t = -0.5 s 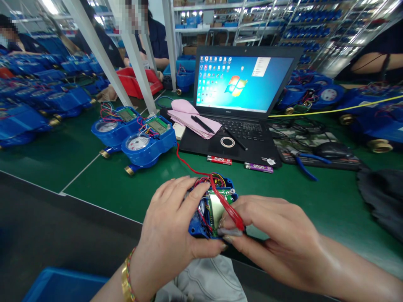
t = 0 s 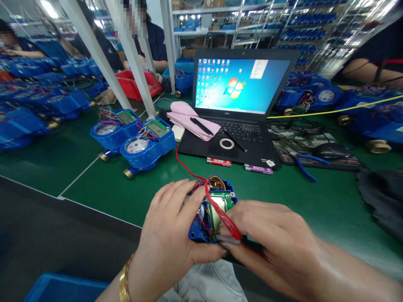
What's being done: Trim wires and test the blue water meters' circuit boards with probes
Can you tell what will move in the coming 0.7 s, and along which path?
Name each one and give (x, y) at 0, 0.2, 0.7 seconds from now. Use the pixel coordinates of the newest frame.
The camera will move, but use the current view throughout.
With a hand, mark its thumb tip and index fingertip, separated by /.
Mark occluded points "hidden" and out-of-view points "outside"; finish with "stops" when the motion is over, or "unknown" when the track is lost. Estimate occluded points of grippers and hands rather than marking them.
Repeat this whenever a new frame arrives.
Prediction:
left hand: (221, 243)/(207, 191) (225, 249)/(206, 191) (213, 245)/(204, 191)

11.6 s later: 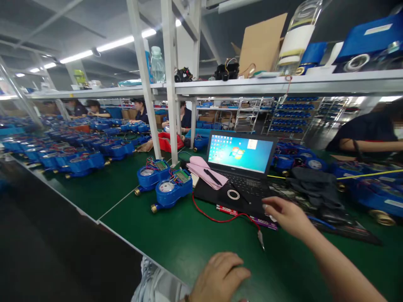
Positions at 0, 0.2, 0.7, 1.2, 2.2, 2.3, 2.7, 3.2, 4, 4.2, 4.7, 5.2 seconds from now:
blue water meter with open circuit board: (173, 190) (173, 190) (173, 189) (169, 232) (185, 236) (185, 236) stops
test probe with red cable: (259, 234) (259, 234) (259, 234) (259, 233) (200, 205) (199, 206) (194, 221) (190, 221) (189, 225) (189, 228) (192, 230) (191, 223)
left hand: (250, 295)/(249, 274) (193, 212)/(190, 196) (173, 193)/(166, 182) (154, 243)/(160, 216) (190, 258)/(186, 214) (191, 259)/(186, 214) (195, 260)/(187, 214) (196, 259)/(187, 214) (192, 254)/(187, 216) (190, 254)/(187, 217) (186, 252)/(186, 216) (192, 252)/(188, 216)
right hand: (267, 206)/(264, 202) (259, 221)/(256, 221) (266, 221)/(266, 227) (258, 226)/(266, 236) (198, 221)/(199, 215) (197, 223)/(198, 219) (196, 237)/(194, 235) (194, 239)/(190, 238) (194, 240)/(189, 241) (192, 242)/(189, 246) (194, 240)/(192, 251) (196, 239)/(190, 242)

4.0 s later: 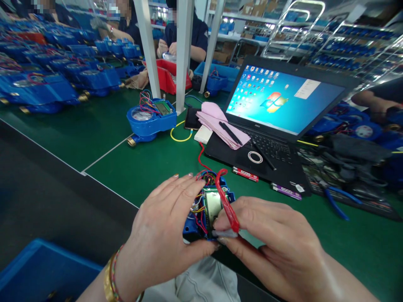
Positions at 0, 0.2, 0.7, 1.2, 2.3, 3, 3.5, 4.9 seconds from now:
test probe with red cable: (232, 225) (232, 229) (233, 229) (235, 220) (237, 213) (235, 215) stops
left hand: (212, 235)/(206, 187) (208, 234)/(206, 189) (202, 230)/(205, 187) (212, 234)/(207, 187) (208, 232)/(205, 185) (200, 226)/(206, 185) (200, 227)/(207, 185) (203, 230)/(206, 187)
right hand: (225, 231)/(220, 238) (223, 236)/(219, 243) (225, 231)/(222, 246) (229, 230)/(219, 236) (224, 221)/(221, 227) (227, 219)/(219, 234) (226, 228)/(224, 240) (227, 225)/(222, 234)

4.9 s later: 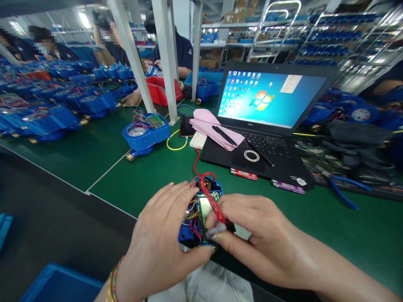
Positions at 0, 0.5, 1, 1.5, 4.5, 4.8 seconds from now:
test probe with red cable: (220, 221) (219, 220) (218, 220) (217, 220) (228, 150) (228, 150)
left hand: (201, 236)/(199, 193) (198, 236)/(200, 193) (199, 236)/(200, 192) (196, 234)/(200, 192) (164, 161)/(150, 141) (148, 135)/(129, 123)

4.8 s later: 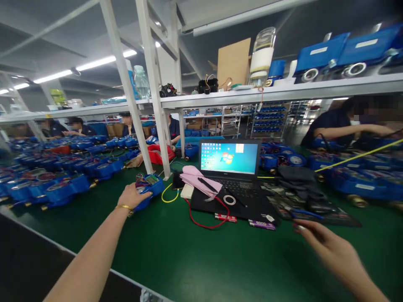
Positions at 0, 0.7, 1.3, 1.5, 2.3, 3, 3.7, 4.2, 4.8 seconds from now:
blue water meter with open circuit board: (148, 188) (169, 256) (168, 239) (182, 250) (195, 253) stops
test probe with red cable: (212, 197) (212, 199) (210, 201) (205, 212) (207, 241) (207, 244) (206, 248) (205, 250) (206, 251)
left hand: (152, 191)/(138, 183) (155, 277)/(156, 236) (161, 257)/(158, 222) (172, 271)/(171, 229) (203, 284)/(183, 227) (212, 276)/(191, 232) (209, 275)/(192, 232) (206, 273)/(192, 232) (205, 274)/(188, 232)
right hand: (295, 226)/(293, 224) (207, 196)/(209, 195) (209, 206)/(217, 199) (205, 219)/(203, 208) (208, 256)/(207, 254) (209, 260)/(205, 257) (209, 263)/(204, 262) (207, 264)/(206, 270) (210, 264)/(206, 267)

